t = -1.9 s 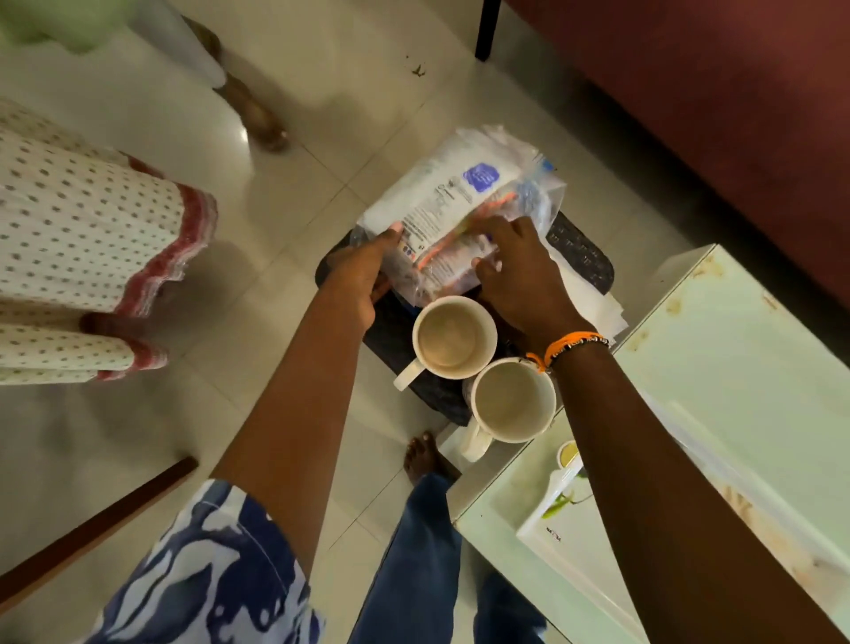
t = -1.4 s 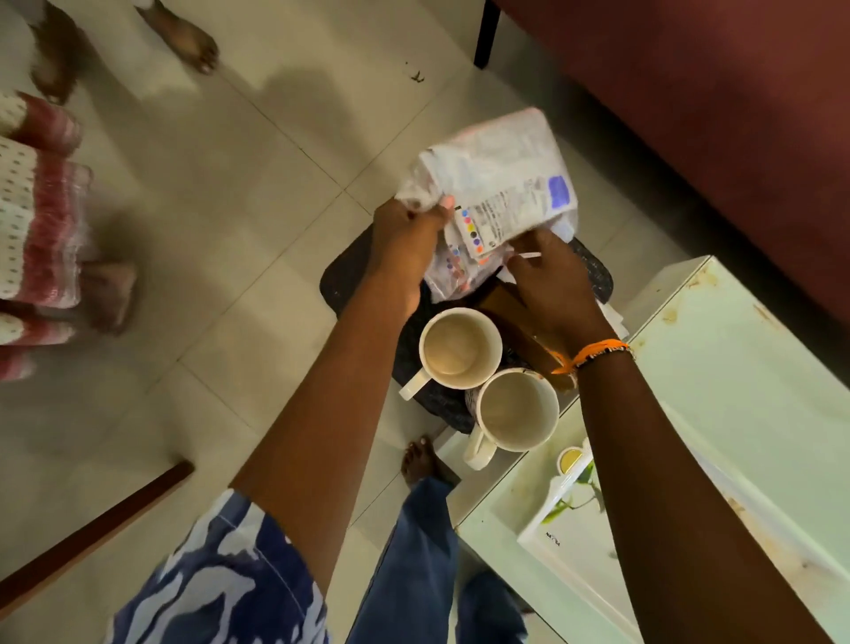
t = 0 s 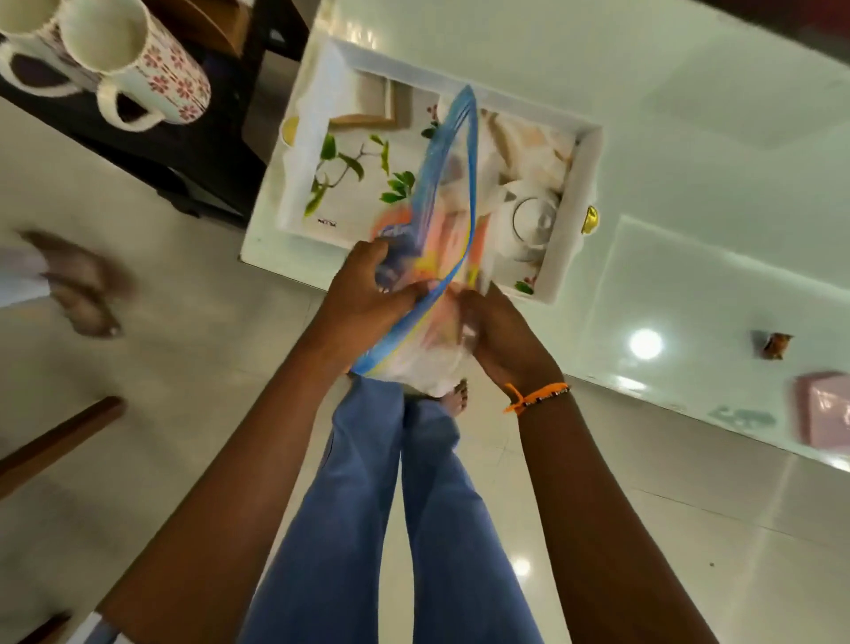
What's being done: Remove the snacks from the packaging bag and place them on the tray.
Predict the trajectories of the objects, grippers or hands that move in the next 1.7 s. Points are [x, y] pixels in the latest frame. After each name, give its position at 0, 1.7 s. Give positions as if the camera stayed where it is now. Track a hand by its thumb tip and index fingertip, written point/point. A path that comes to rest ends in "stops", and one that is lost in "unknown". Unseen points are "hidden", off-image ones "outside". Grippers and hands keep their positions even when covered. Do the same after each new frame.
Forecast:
clear zip bag with blue seal: [428, 259] [324, 303]
left hand: [431, 282]/[423, 255] [285, 250]/[262, 195]
right hand: [445, 293]/[437, 268] [314, 258]/[310, 250]

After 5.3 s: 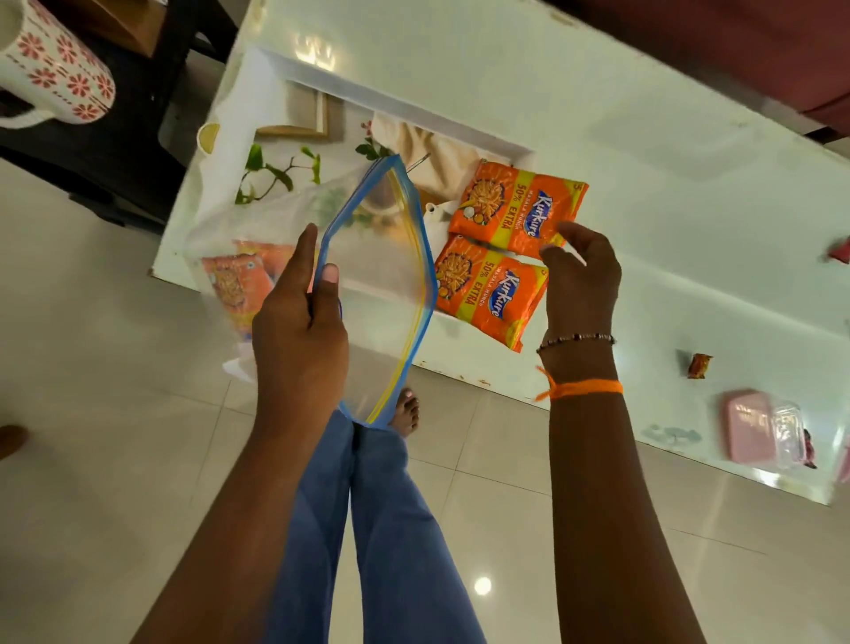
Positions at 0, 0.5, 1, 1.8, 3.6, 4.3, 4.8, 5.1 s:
clear zip bag with blue seal: [325, 285] [263, 330] [194, 380] [220, 371] [197, 279] [261, 223] [254, 201] [250, 196]
orange Kurkure snack packet: hidden hidden hidden [170, 399] [202, 258] [471, 166] [422, 123] [415, 140]

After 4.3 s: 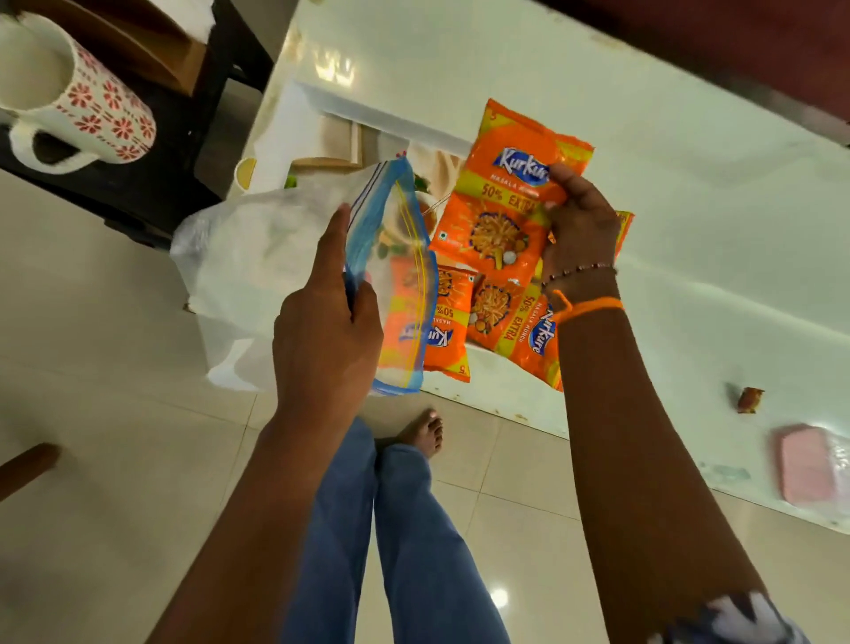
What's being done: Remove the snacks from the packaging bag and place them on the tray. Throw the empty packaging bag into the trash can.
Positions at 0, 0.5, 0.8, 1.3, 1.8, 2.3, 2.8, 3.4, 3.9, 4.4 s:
clear zip bag with blue seal: [305, 272] [299, 251] [295, 245] [280, 243] [274, 247] [264, 262] [327, 327] [546, 447] [624, 456] [754, 469]
orange Kurkure snack packet: [509, 194] [458, 151] [452, 168] [502, 127] [458, 172] [471, 157] stops
left hand: [365, 267]/[340, 200] [329, 240]/[305, 172] [327, 236]/[305, 165] [313, 235]/[295, 168] [311, 241]/[294, 178] [302, 249]/[277, 179] [391, 333]/[299, 251] [490, 368]/[498, 377] [594, 361]/[627, 362] [740, 332]/[703, 292]
right hand: [547, 216]/[547, 180] [479, 174]/[488, 178] [479, 171]/[488, 186] [478, 187]/[477, 177] [433, 237]/[428, 190] [443, 212]/[437, 179] [317, 479]/[346, 439] [688, 395]/[641, 373] [695, 517]/[719, 473] [786, 572]/[795, 580]

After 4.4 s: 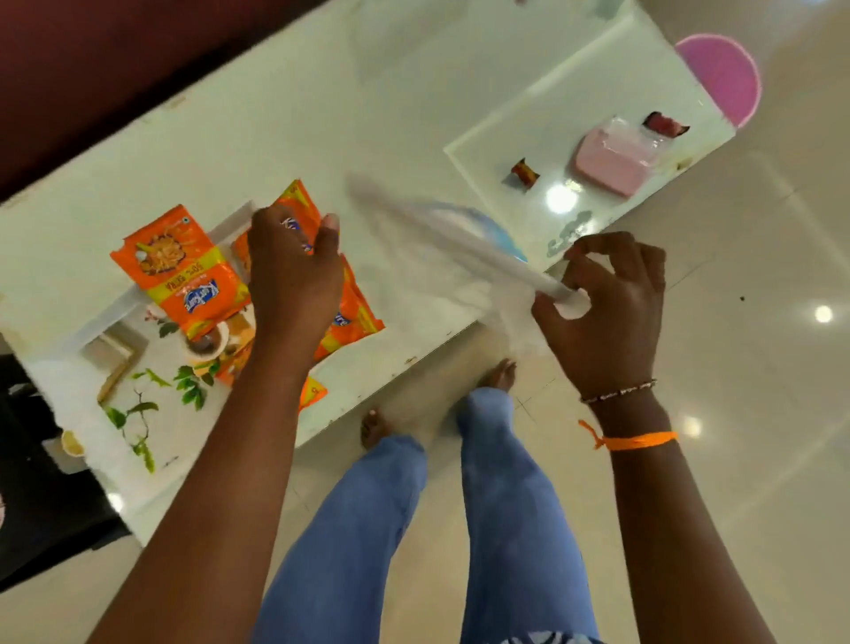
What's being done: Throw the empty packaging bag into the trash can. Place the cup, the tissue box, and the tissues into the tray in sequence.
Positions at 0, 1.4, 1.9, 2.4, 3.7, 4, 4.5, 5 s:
clear zip bag with blue seal: [465, 259] outside [715, 73] [746, 32] hidden hidden hidden hidden
left hand: [335, 214]/[309, 210] [762, 59]/[790, 43] [718, 35]/[738, 29] [746, 13]/[758, 12] [363, 410]/[361, 389] [156, 617]/[140, 611] outside outside
right hand: [547, 293]/[556, 290] outside [716, 88]/[704, 96] [753, 39]/[736, 39] [389, 360]/[374, 375] [206, 516]/[179, 554] outside outside

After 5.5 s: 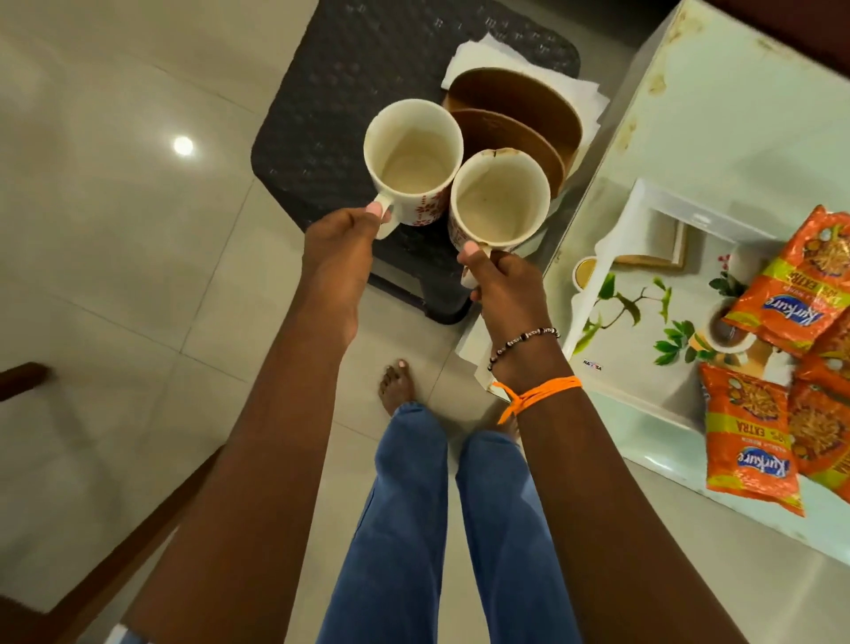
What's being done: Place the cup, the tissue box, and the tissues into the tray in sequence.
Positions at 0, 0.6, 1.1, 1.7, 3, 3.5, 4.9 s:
white mug with red flowers: [413, 159] [457, 221] [627, 316] [639, 353] [624, 364] stops
white mug with red flowers and chipped rim: [499, 203] [564, 265] [715, 358] [715, 380] [731, 386] stops
brown wooden tissue holder: [515, 126] [515, 126] [515, 126] [515, 126] [491, 143] [523, 197] [632, 296]
left hand: [381, 202]/[396, 214] [429, 267]/[443, 274] [601, 358]/[609, 359] [620, 398]/[623, 395] [460, 153]/[459, 137] [475, 168]/[485, 150] [621, 248]/[635, 238]
right hand: [466, 241]/[454, 263] [556, 315]/[545, 341] [710, 403]/[687, 419] [701, 420]/[685, 427] [522, 138]/[551, 78] [572, 186]/[591, 129] [704, 260]/[712, 236]

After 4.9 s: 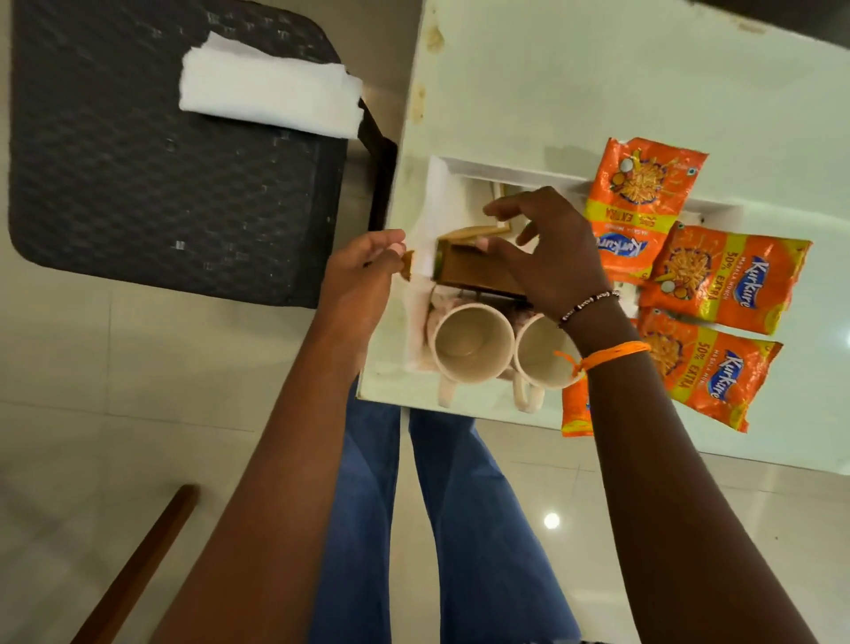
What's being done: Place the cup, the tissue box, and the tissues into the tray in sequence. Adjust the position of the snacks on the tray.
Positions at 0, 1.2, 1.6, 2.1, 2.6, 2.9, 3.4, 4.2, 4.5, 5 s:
orange Kurkure snack packet: [725, 277] [725, 277] [725, 277] [725, 277] [725, 277] [725, 277] [725, 277] [740, 248] stops
orange Kurkure snack packet: [708, 368] [708, 368] [708, 368] [708, 368] [708, 368] [708, 368] [708, 368] [708, 368] [692, 370] [712, 350]
orange Kurkure snack packet: [579, 405] [579, 405] [579, 405] [579, 405] [579, 405] [579, 405] [579, 405] [622, 377] [594, 364] [599, 363]
orange Kurkure snack packet: [637, 210] [637, 210] [637, 210] [637, 210] [632, 208] [631, 210] [647, 170] [638, 169] stops
brown wooden tissue holder: [481, 263] [514, 287] stops
folded white tissues: [271, 89] [473, 243] [535, 275] [527, 278] [617, 290] stops
left hand: [400, 247]/[412, 232] [409, 254]/[403, 223] [462, 263]/[464, 239] [443, 274]/[443, 233] [502, 237]/[509, 194] [603, 224]/[587, 187] [630, 221]/[624, 191] [649, 365]/[657, 316] [627, 403]/[635, 337] [622, 398]/[640, 344]
right hand: [480, 240]/[486, 210] [523, 257]/[519, 228] [586, 292]/[586, 267] [567, 298]/[570, 254] [633, 277]/[637, 255] [658, 247]/[659, 225] [672, 227]/[689, 200] [674, 298]/[691, 265] [653, 350]/[666, 322] [676, 350]/[658, 319]

